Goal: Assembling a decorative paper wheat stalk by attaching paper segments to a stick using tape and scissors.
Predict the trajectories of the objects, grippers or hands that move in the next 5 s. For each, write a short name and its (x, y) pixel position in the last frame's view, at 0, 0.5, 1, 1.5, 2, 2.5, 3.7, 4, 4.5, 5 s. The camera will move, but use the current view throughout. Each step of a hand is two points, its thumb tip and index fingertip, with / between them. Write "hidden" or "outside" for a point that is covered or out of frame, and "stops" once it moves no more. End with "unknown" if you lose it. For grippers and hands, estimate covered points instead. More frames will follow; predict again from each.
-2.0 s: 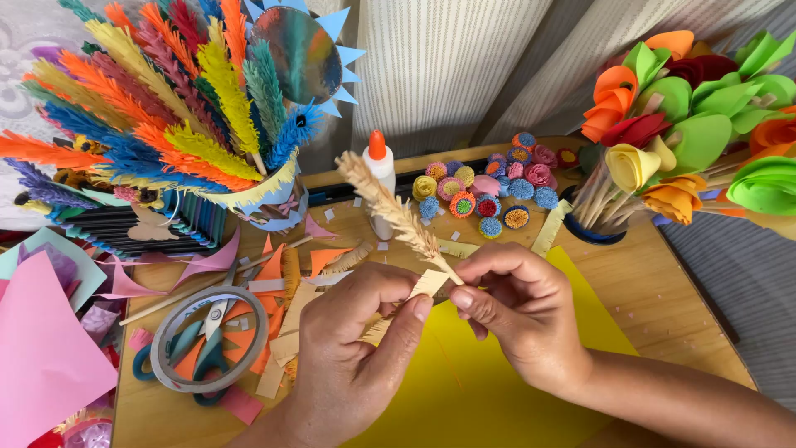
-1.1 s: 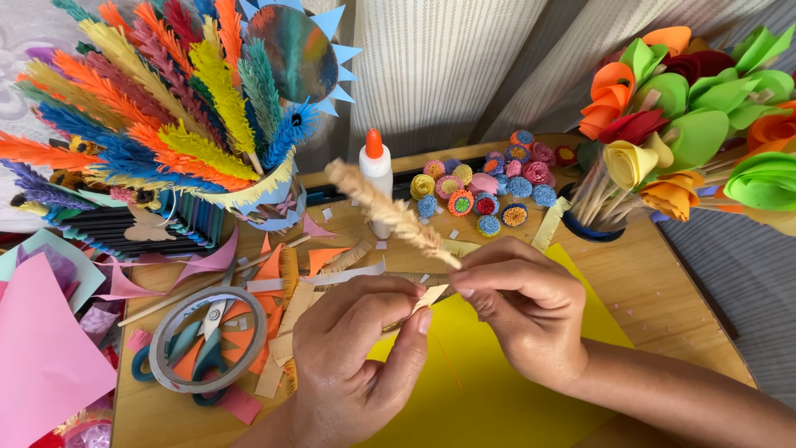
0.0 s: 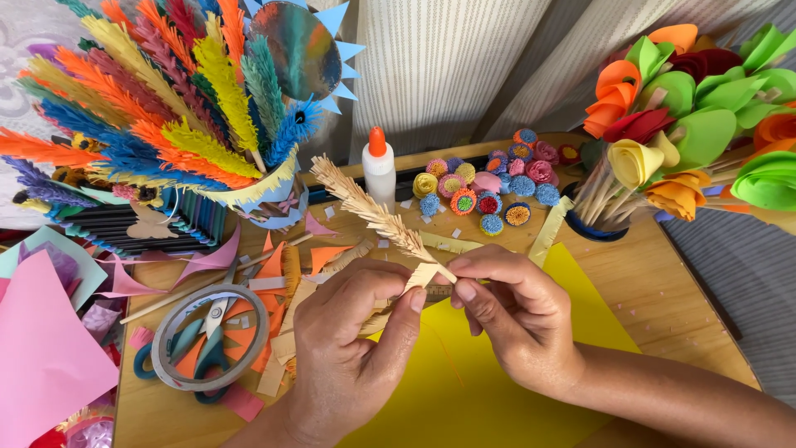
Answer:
tan paper wheat stalk on a wooden stick: (383, 221) (381, 224) (378, 226) (379, 227) (382, 226) (380, 229) (396, 228) stops
right hand: (468, 293)/(461, 276) (468, 292)/(452, 278) (468, 296)/(445, 280) (465, 295)/(441, 273) (463, 296)/(440, 271) (453, 302)/(437, 274) (448, 310)/(438, 273) (450, 305)/(432, 264) (457, 308)/(443, 267) (459, 308)/(442, 270)

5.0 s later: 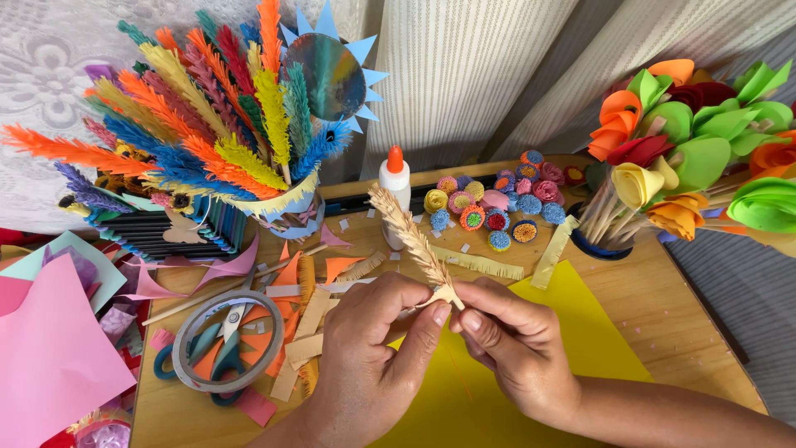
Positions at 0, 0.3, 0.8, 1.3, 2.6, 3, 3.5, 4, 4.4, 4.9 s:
tan paper wheat stalk on a wooden stick: (415, 244) (427, 245) (431, 244) (435, 249) (438, 240) (431, 244) stops
left hand: (442, 306)/(431, 317) (445, 311)/(430, 316) (443, 310)/(429, 318) (443, 311)/(431, 320) (446, 313)/(431, 299) (438, 305)/(440, 294) (442, 307)/(444, 303) (443, 305)/(445, 306) (441, 307)/(441, 307) (446, 310)/(440, 302)
right hand: (470, 321)/(455, 285) (475, 321)/(464, 282) (477, 327)/(464, 285) (481, 331)/(465, 288) (479, 309)/(461, 271) (474, 311)/(458, 275) (477, 317)/(463, 280) (473, 314)/(464, 292) (464, 325)/(464, 299) (472, 318)/(466, 291)

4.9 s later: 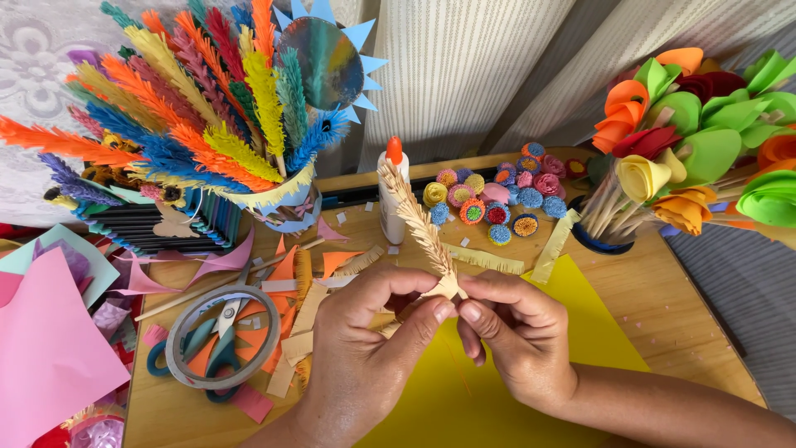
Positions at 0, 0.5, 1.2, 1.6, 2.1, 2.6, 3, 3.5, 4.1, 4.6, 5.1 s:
left hand: (446, 304)/(439, 296) (442, 296)/(430, 305) (442, 289)/(433, 308) (439, 288)/(427, 305) (436, 287)/(432, 302) (436, 289)/(431, 302) (442, 290)/(432, 307) (445, 292)/(437, 310) (447, 293)/(440, 305) (449, 294)/(439, 311) (447, 297)/(431, 313)
right hand: (472, 312)/(466, 285) (471, 303)/(463, 271) (464, 304)/(449, 273) (459, 311)/(453, 284) (455, 312)/(448, 280) (458, 310)/(446, 280) (460, 314)/(449, 283) (460, 315)/(453, 290) (459, 313)/(455, 284) (462, 310)/(453, 291) (452, 321)/(453, 293)

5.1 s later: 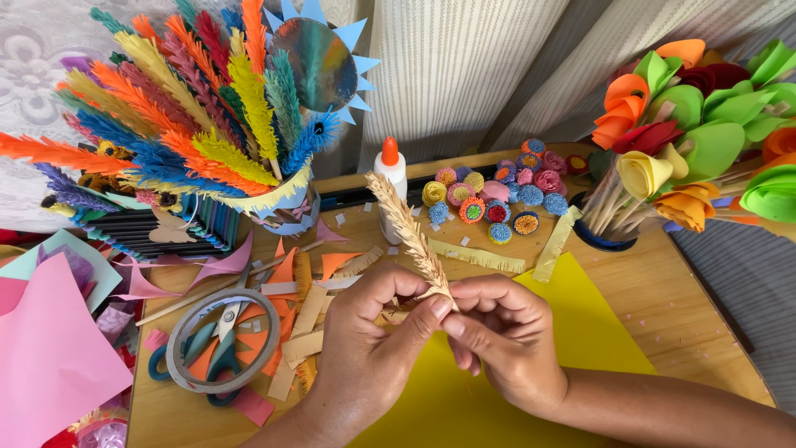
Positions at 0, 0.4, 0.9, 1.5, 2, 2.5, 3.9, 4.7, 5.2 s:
tan fringed paper strip: (432, 292) (432, 287) (432, 289) (420, 301) (428, 290) (431, 289) (422, 293) (403, 282) (411, 273)
left hand: (444, 299)/(428, 315) (444, 297)/(433, 312) (443, 297)/(430, 313) (445, 300)/(430, 318) (443, 299)/(431, 312) (443, 299)/(433, 316) (447, 302)/(433, 311) (429, 288)/(418, 294) (427, 283)/(430, 284)
right hand: (450, 323)/(451, 294) (453, 318)/(452, 290) (456, 316)/(446, 286) (461, 319)/(448, 287) (453, 320)/(445, 286) (458, 317)/(450, 281) (462, 317)/(450, 253) (437, 325)/(435, 281) (441, 323)/(434, 270)

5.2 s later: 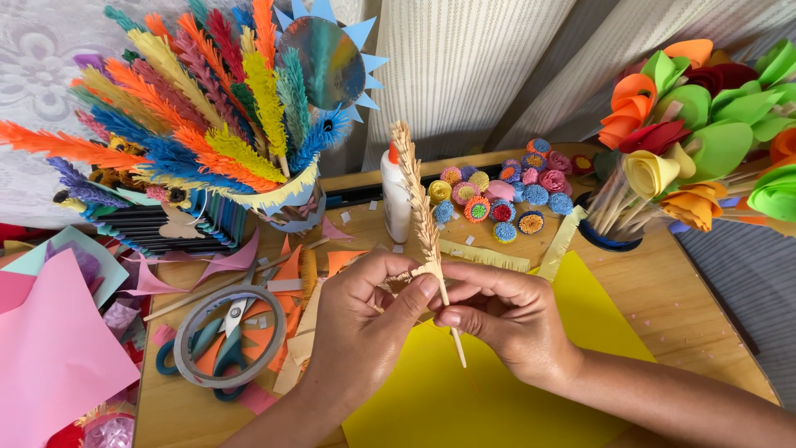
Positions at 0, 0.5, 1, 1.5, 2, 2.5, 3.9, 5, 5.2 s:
left hand: (433, 281)/(436, 282) (439, 283)/(435, 292) (444, 289)/(444, 294) (435, 284)/(430, 285) (412, 270)/(419, 296) (427, 279)/(431, 282) (448, 294)/(430, 288) (432, 281)/(424, 291) (431, 280)/(425, 290)
right hand: (446, 321)/(439, 268) (454, 326)/(460, 260) (455, 325)/(459, 265) (440, 335)/(442, 277) (444, 325)/(445, 270) (442, 321)/(439, 269) (443, 307)/(442, 265) (439, 319)/(437, 272) (443, 321)/(441, 272)

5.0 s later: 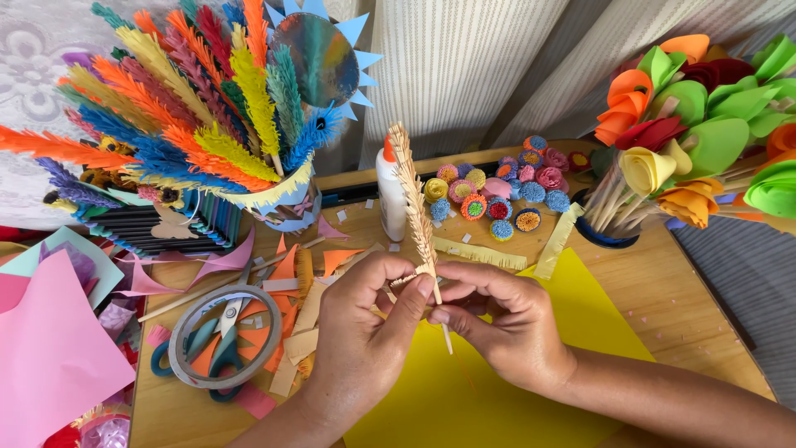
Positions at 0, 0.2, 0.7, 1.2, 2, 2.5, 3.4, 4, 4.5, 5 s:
tan paper wheat stalk on a wooden stick: (422, 231) (419, 229) (425, 232) (430, 234) (423, 236) (430, 227) (427, 230) (421, 225) (404, 218) (407, 203)
left hand: (428, 279)/(420, 289) (427, 278)/(421, 288) (428, 281)/(421, 289) (437, 288)/(434, 294) (435, 288)/(421, 298) (432, 281)/(425, 286) (436, 286)/(435, 294) (417, 280)/(434, 277) (411, 300)/(432, 276) (409, 281)/(423, 257)
right hand: (435, 317)/(433, 270) (440, 319)/(437, 270) (442, 325)/(443, 277) (452, 325)/(458, 281) (440, 333)/(442, 284) (442, 321)/(438, 270) (449, 325)/(446, 287) (445, 315)/(438, 268) (459, 294)/(442, 256) (464, 282)/(454, 247)

